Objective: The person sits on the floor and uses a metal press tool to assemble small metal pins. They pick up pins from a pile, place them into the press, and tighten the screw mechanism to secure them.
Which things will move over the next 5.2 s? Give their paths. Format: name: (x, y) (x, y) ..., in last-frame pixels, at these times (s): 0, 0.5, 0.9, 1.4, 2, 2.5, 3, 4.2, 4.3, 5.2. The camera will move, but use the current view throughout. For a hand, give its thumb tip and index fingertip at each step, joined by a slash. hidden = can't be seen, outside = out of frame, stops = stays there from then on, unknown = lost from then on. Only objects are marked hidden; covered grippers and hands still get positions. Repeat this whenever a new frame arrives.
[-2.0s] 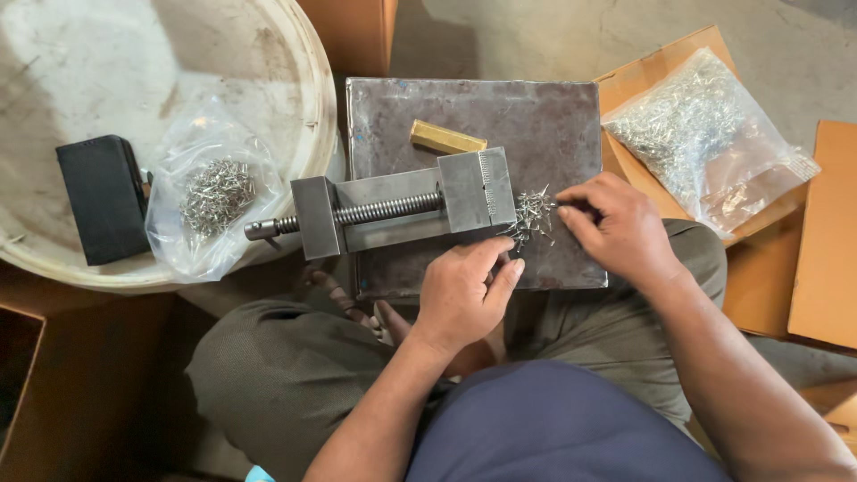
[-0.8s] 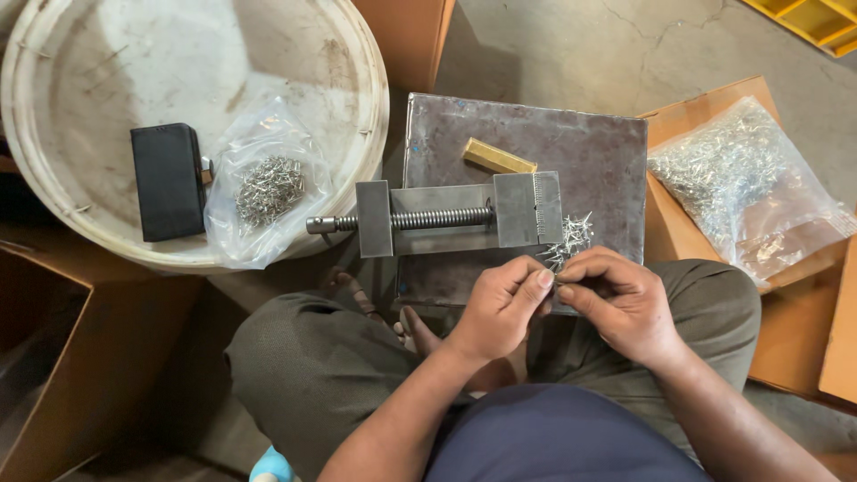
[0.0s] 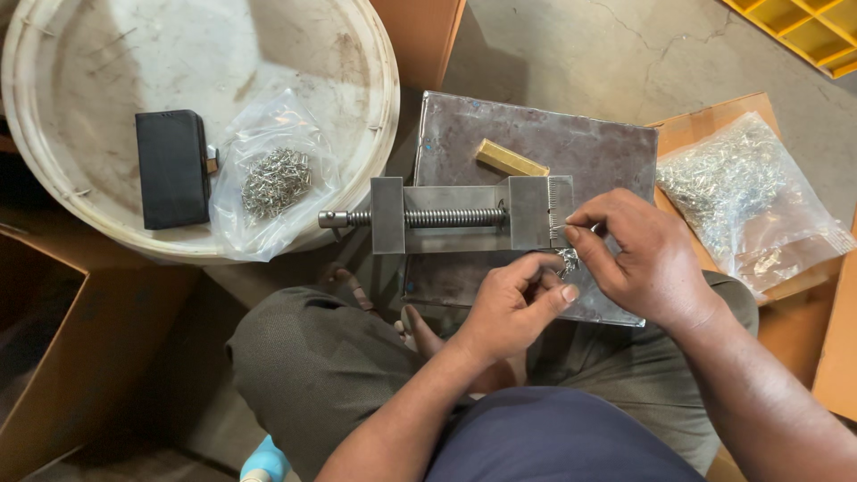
small metal pin: hidden hidden hidden (589, 263) (582, 296) (564, 279) (560, 246) hidden hidden hidden
left hand: (571, 293)/(567, 268) (574, 294)/(568, 269) (557, 283)/(556, 273) (566, 285)/(562, 274) (581, 296)/(570, 303) (551, 279)/(565, 294) (572, 298)/(568, 262) (568, 288)/(563, 277) (572, 296)/(570, 267) (571, 291)/(572, 274)
right hand: (572, 232)/(578, 224) (577, 232)/(575, 219) (614, 250)/(615, 238) (597, 269)/(603, 265) (585, 303)/(595, 292) (574, 284)/(574, 275) (572, 252)/(574, 241) (589, 277)/(593, 272) (595, 283)/(592, 279) (585, 277)/(586, 268)

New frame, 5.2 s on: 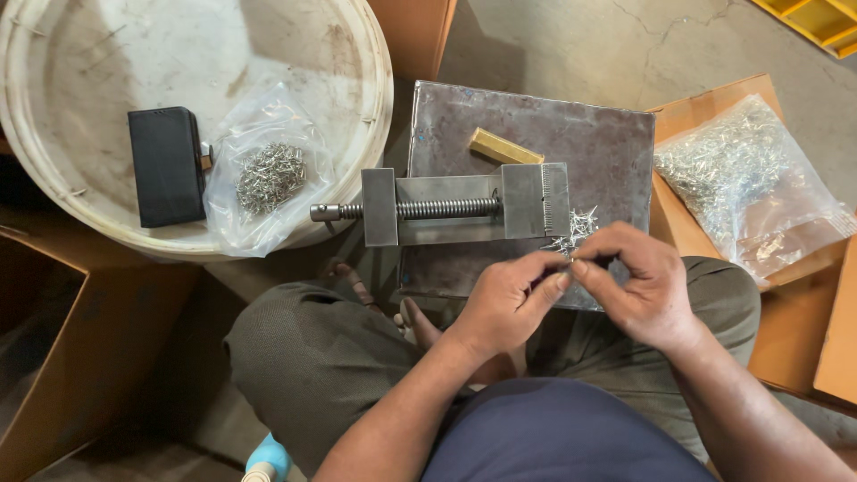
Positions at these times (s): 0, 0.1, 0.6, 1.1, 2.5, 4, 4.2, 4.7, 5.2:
small metal pin: (570, 261) (568, 243) (553, 229) hidden hidden hidden hidden hidden hidden
small metal pin: hidden hidden hidden hidden (569, 266) (555, 234) (552, 234) hidden hidden
left hand: (566, 280)/(568, 263) (569, 284)/(565, 252) (571, 292)/(568, 252) (572, 290)/(567, 249) (565, 279)/(561, 251) (567, 287)/(564, 253) (567, 286)/(563, 253) (550, 273)/(549, 252) (548, 273)/(545, 268)
right hand: (580, 266)/(582, 257) (582, 248)/(586, 241) (565, 234)/(571, 223) (571, 238)/(572, 222) (581, 274)/(582, 271) (571, 240)/(572, 229) (567, 242)/(567, 227) (585, 243)/(588, 232) (569, 266)/(569, 254)

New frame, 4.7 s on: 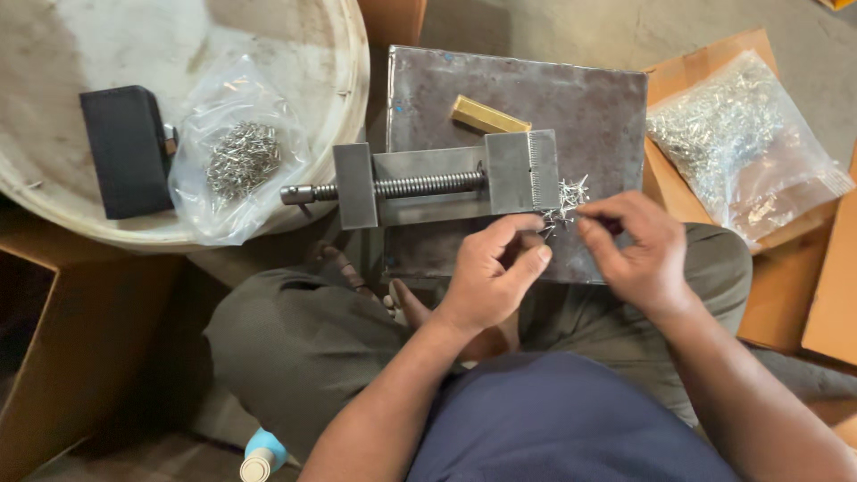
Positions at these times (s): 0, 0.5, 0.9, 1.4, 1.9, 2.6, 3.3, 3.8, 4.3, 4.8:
small metal pin: hidden hidden (571, 240) (567, 256) (562, 233) (542, 214) (541, 213) hidden hidden hidden
left hand: (545, 253)/(544, 231) (543, 253)/(540, 248) (557, 261)/(555, 234) (555, 262)/(555, 266) (551, 255)/(555, 252) (556, 262)/(554, 245) (528, 241)/(512, 240) (542, 237)/(515, 228) (533, 208)/(484, 163) (530, 206)/(491, 168)
right hand: (581, 220)/(584, 208) (565, 244)/(565, 232) (581, 247)/(575, 245) (585, 253)/(578, 247) (575, 238)/(579, 229) (554, 219)/(559, 206) (547, 220)/(547, 204) (586, 227)/(593, 213) (573, 249)/(573, 234) (569, 253)/(568, 235)

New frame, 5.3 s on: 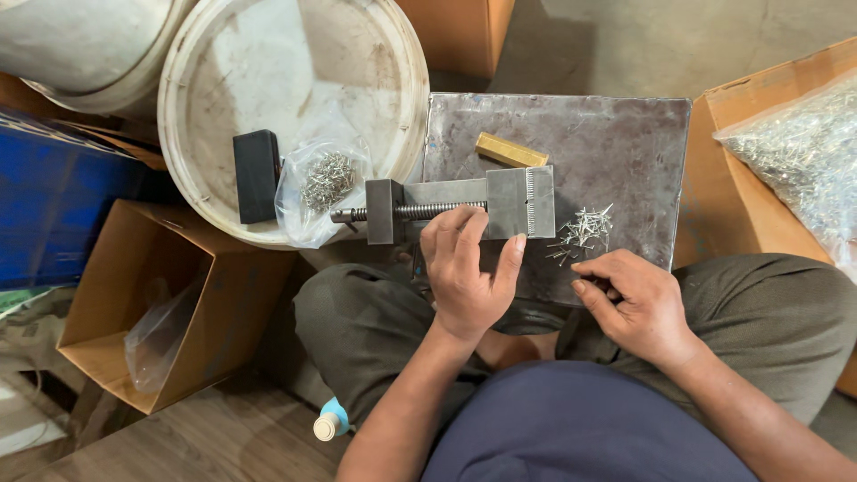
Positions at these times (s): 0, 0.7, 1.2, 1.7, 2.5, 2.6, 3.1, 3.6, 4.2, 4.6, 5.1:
steel screw vise: (453, 208) (453, 208) (453, 208) (453, 208) (452, 212) (453, 212) (454, 213) (464, 209) (465, 208) (466, 212) (468, 227)
left hand: (518, 236)/(488, 213) (521, 239)/(484, 212) (516, 251)/(490, 226) (339, 206)/(333, 196) (345, 216)/(328, 198) (345, 226)/(329, 215) (341, 223)/(323, 215) (367, 173)/(367, 206) (369, 179)/(362, 186) (358, 184)/(364, 203) (351, 188)/(350, 214)
right hand: (578, 283)/(580, 266) (572, 288)/(572, 273) (571, 287)/(574, 272) (573, 285)/(574, 269) (572, 284)/(576, 271) (573, 284)/(576, 271) (572, 285)/(574, 271) (574, 283)/(578, 270) (460, 262)/(447, 171) (480, 241)/(475, 191) (488, 243)/(476, 196)

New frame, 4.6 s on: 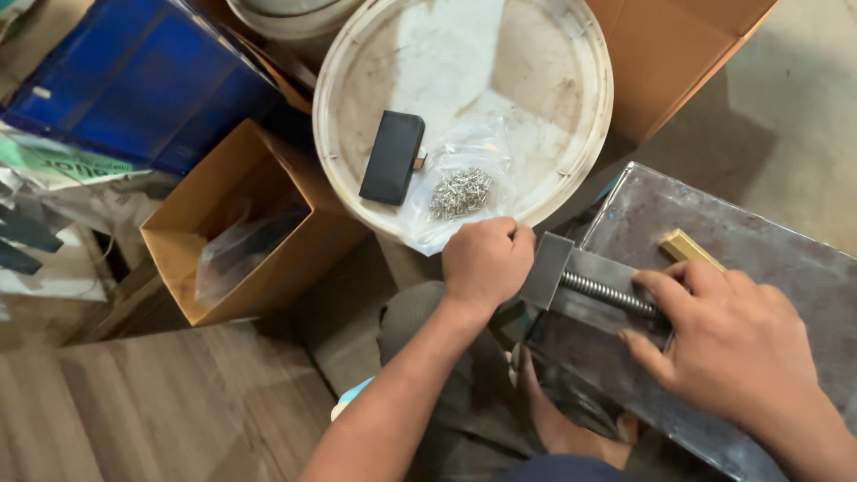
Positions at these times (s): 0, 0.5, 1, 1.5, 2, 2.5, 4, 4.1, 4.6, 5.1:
steel screw vise: (613, 296) (608, 308) (610, 294) (615, 306) (599, 295) (597, 290) (604, 284) stops
left hand: (524, 226)/(515, 244) (519, 229)/(505, 253) (527, 234)/(509, 257) (503, 298)/(505, 274) (513, 254)/(498, 255) (510, 254)/(494, 254) (745, 371)/(682, 263) (745, 372)/(683, 264) (749, 376)/(685, 267) (747, 373)/(689, 271)
right hand: (634, 340)/(648, 286) (638, 344)/(644, 290) (630, 335)/(653, 264) (633, 338)/(652, 282) (622, 344)/(640, 286) (619, 340)/(630, 279) outside/(805, 301) outside/(807, 314) (843, 256)/(790, 301) outside/(816, 328)

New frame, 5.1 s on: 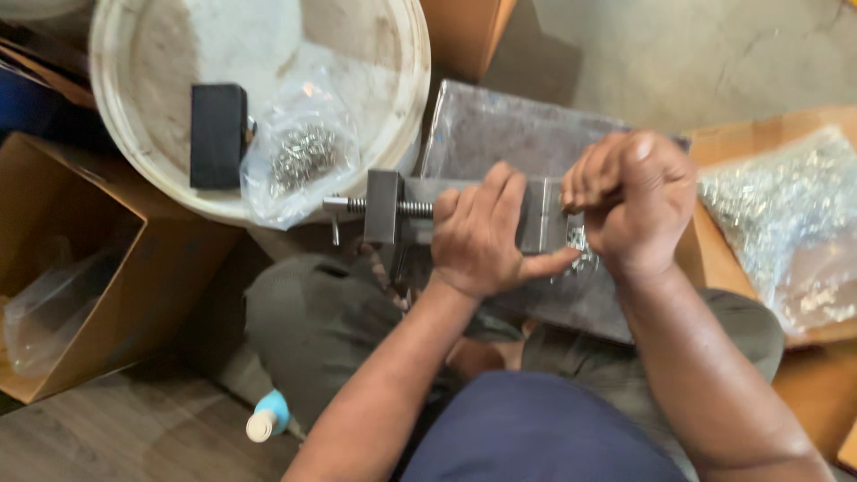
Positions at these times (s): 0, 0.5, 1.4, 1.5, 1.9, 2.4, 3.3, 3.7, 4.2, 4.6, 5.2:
steel screw vise: (455, 212) (451, 221) (434, 225) (433, 224) (431, 226) (431, 226) (439, 235) (439, 235) (441, 234) (439, 234) (434, 227)
brass hexagonal bar: hidden (674, 277) hidden hidden hidden hidden hidden hidden (596, 274) (591, 287) hidden
left hand: (578, 249)/(515, 172) (559, 283)/(517, 198) (524, 306)/(480, 248) (522, 310)/(477, 247) (520, 307)/(474, 248) (521, 310)/(475, 249) (523, 306)/(481, 253) (523, 306)/(482, 254) (517, 303)/(480, 247) (518, 304)/(480, 243) (520, 306)/(482, 237)
right hand: (646, 141)/(612, 191) (751, 243)/(702, 276) (535, 327)/(534, 331) (538, 328)/(536, 332) (529, 356)/(532, 356) (529, 347)/(522, 348) (606, 284)/(570, 301) (603, 275)/(571, 291) (626, 258)/(582, 276) (593, 273)/(566, 291) (565, 299)/(545, 311)

